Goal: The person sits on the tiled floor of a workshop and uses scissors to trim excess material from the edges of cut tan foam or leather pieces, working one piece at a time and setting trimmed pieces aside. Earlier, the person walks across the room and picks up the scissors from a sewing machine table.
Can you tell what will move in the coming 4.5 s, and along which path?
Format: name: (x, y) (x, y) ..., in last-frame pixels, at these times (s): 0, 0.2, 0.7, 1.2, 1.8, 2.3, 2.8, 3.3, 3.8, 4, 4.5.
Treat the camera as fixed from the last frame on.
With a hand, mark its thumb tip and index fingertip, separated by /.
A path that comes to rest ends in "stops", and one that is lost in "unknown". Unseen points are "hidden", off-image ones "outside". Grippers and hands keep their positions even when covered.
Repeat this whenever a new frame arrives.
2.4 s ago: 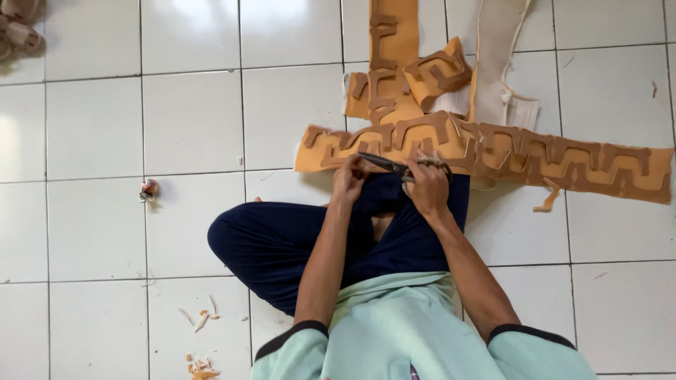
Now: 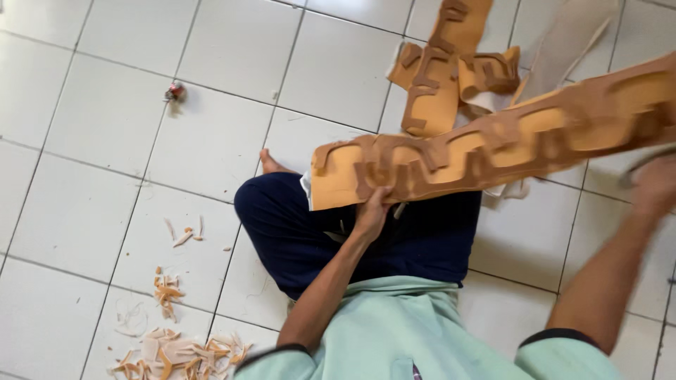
large metal scissors with wrapped handle: (644, 167) (485, 208) (415, 242) (405, 229) (405, 215) (416, 209) (429, 213) (430, 206) (406, 225) (402, 227) (406, 240)
long tan strip with brown U-shaped cutouts: (496, 142) (490, 158) (485, 150) (486, 157) (484, 152) (487, 150) (492, 149) (490, 151) (482, 153) (481, 155) (478, 157)
left hand: (390, 179)/(390, 170) (377, 192)/(380, 185) (383, 176)/(379, 165) (381, 193)/(377, 183) (376, 193)/(378, 186) (373, 178)/(372, 168) (381, 180)/(376, 174) (376, 185)/(371, 169) (371, 187)/(364, 169) (363, 189)/(357, 167) (333, 172)/(337, 165)
right hand: (640, 156)/(640, 140) (491, 195)/(472, 191) (410, 250)/(400, 255) (403, 233)/(392, 239) (403, 217)/(396, 236) (418, 218)/(403, 225) (430, 222)/(419, 227) (429, 222)/(437, 218) (393, 216)/(381, 219) (383, 220)/(382, 226) (382, 232)/(389, 236)

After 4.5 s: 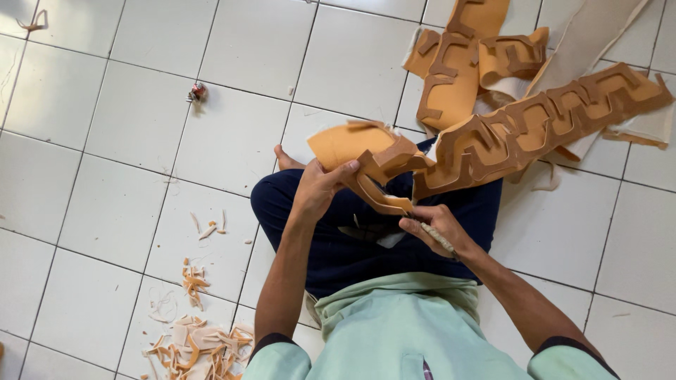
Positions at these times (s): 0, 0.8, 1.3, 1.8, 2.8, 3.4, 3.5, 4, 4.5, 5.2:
large metal scissors with wrapped handle: (428, 230) (398, 251) (406, 248) (419, 227) (400, 234) (386, 232) (387, 230) (427, 209) (414, 203) (445, 186)
long tan strip with brown U-shaped cutouts: (502, 140) (484, 149) (485, 147) (494, 142) (490, 145) (485, 144) (486, 145) (497, 141) (492, 142) (498, 141)
left hand: (350, 163)/(354, 156) (358, 207)/(351, 195) (308, 204)/(320, 186) (344, 170)/(350, 162) (356, 191)/(362, 191) (346, 190)/(353, 191) (341, 180)/(349, 181) (354, 171)/(357, 169) (352, 178)/(359, 176) (347, 160)/(322, 131)
right hand: (402, 223)/(409, 227) (384, 231)/(375, 246) (385, 231)/(388, 247) (419, 235)/(415, 253) (398, 242)/(394, 251) (383, 239)/(389, 254) (385, 240)/(391, 252) (429, 223)/(427, 216) (423, 218)/(418, 215) (433, 196)/(436, 199)

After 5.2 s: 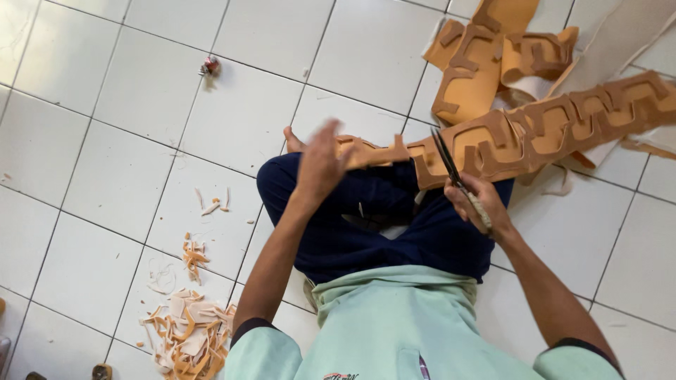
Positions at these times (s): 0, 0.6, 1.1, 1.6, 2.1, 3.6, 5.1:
large metal scissors with wrapped handle: (457, 182) (418, 195) (405, 154) (389, 171) (400, 161) (405, 166) (425, 163)
long tan strip with brown U-shaped cutouts: (518, 139) (532, 134) (561, 140) stops
U-shaped brown and tan piece: hidden (298, 98) (296, 168) (319, 187) (324, 127) (328, 138) (325, 116)
left hand: (360, 147)/(337, 115) (310, 111)/(316, 106) (306, 167)/(308, 164) (335, 186)/(331, 181) (337, 122)/(320, 113) (354, 134)/(353, 129) (335, 127)/(329, 116)
right hand: (445, 191)/(446, 194) (410, 201)/(403, 207) (412, 154)/(386, 174) (374, 186)/(375, 173) (385, 175)/(393, 158) (399, 178)/(394, 186) (438, 172)/(405, 186)

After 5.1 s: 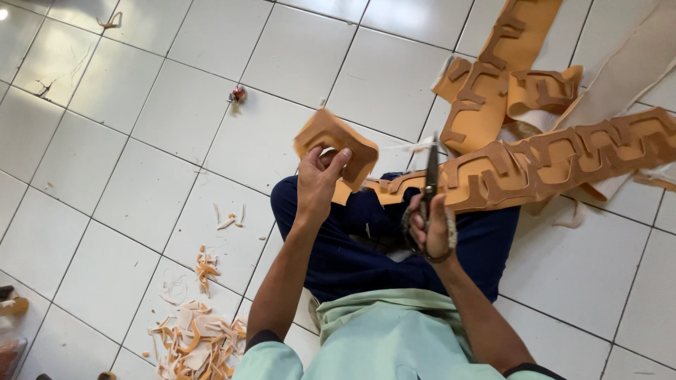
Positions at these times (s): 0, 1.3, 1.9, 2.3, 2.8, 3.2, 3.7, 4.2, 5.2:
large metal scissors with wrapped handle: (431, 190) (402, 220) (409, 220) (409, 224) (408, 215) (417, 224) (443, 215) (452, 205) (403, 236)
U-shaped brown and tan piece: (338, 142) (354, 164) (372, 182) (374, 188) (383, 203) (366, 202) (332, 103) stops
left hand: (346, 152)/(342, 143) (367, 180)/(360, 166) (379, 184)/(377, 173) (374, 177)/(374, 155) (380, 182)/(384, 166) (373, 188)/(374, 173) (353, 146)/(342, 154) (387, 171)/(384, 172) (378, 183)/(373, 176)
right hand: (443, 198)/(412, 211) (407, 234)/(387, 228) (405, 230)/(388, 227) (404, 231)/(394, 240) (408, 224)/(396, 231) (414, 228)/(410, 237) (447, 220)/(428, 234) (430, 203)/(433, 206) (403, 244)/(393, 246)

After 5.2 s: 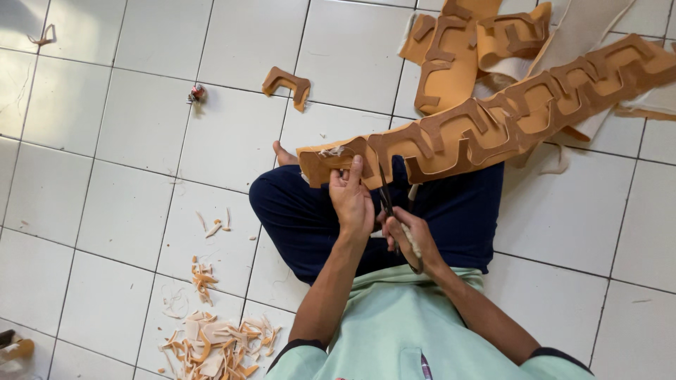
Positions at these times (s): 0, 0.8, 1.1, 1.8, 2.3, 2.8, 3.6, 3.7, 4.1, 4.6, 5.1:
large metal scissors with wrapped handle: (389, 210) (389, 196) (398, 191) (424, 170) (437, 168) (460, 164) (426, 181) (413, 181) (406, 189) (409, 206) (410, 172)
long tan strip with brown U-shaped cutouts: (496, 125) (495, 123) (521, 117) stops
U-shaped brown and tan piece: (340, 160) (339, 173) (335, 173) (373, 162) (385, 160) (392, 175) (361, 174) (355, 177) (353, 192) (346, 198) (368, 169)
left hand: (354, 160)/(348, 154) (355, 171)/(352, 166) (352, 171)/(350, 166) (335, 169)/(337, 162) (374, 180)/(350, 158) (304, 146)/(313, 144) (367, 165)/(357, 154) (363, 168)/(348, 154) (367, 181)/(343, 158) (362, 197)/(342, 157) (378, 205)/(337, 144)
right hand: (389, 219)/(381, 222) (384, 199)/(382, 214) (394, 195)/(393, 213) (398, 177)/(408, 168) (408, 173)/(419, 167) (424, 175)/(434, 166) (400, 192)/(412, 176) (397, 197)/(412, 175) (395, 209)/(416, 180) (404, 228)/(407, 210) (386, 194)/(394, 184)

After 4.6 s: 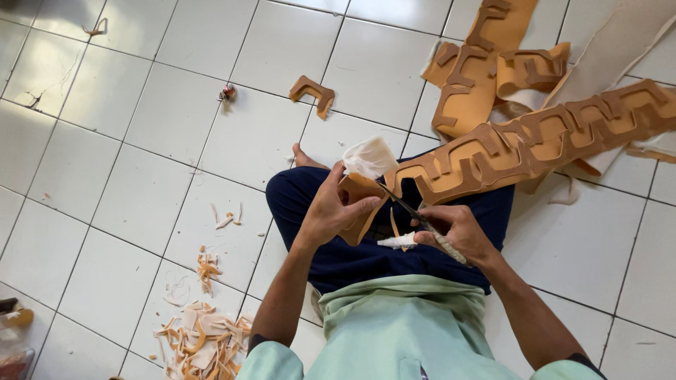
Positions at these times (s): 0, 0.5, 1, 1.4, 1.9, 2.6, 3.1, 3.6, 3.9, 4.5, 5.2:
large metal scissors with wrapped handle: (420, 218) (425, 186) (414, 215) (407, 221) (428, 197) (430, 202) (402, 217) (408, 213) (430, 192) (420, 179) (405, 218)
U-shaped brown and tan piece: (361, 203) (385, 179) (363, 173) (365, 203) (369, 182) (408, 188) (365, 203) (367, 200) (370, 186) (351, 145) (342, 166)
left hand: (378, 202)/(362, 164) (391, 213)/(358, 152) (363, 177)/(358, 148) (370, 202)/(368, 160) (360, 174)/(363, 148) (401, 183)/(401, 179) (369, 205)/(368, 194) (371, 196)/(374, 183) (368, 176)/(368, 167) (359, 154)/(359, 143) (350, 177)/(353, 162)
right hand: (414, 239)/(418, 223) (399, 205)/(407, 196) (412, 224)/(401, 221) (405, 233)/(412, 237) (407, 217)/(408, 207) (405, 213)/(414, 203) (427, 225)/(392, 238) (425, 228)/(399, 231) (436, 196)/(416, 211) (405, 188)/(412, 174) (426, 204)/(390, 219)

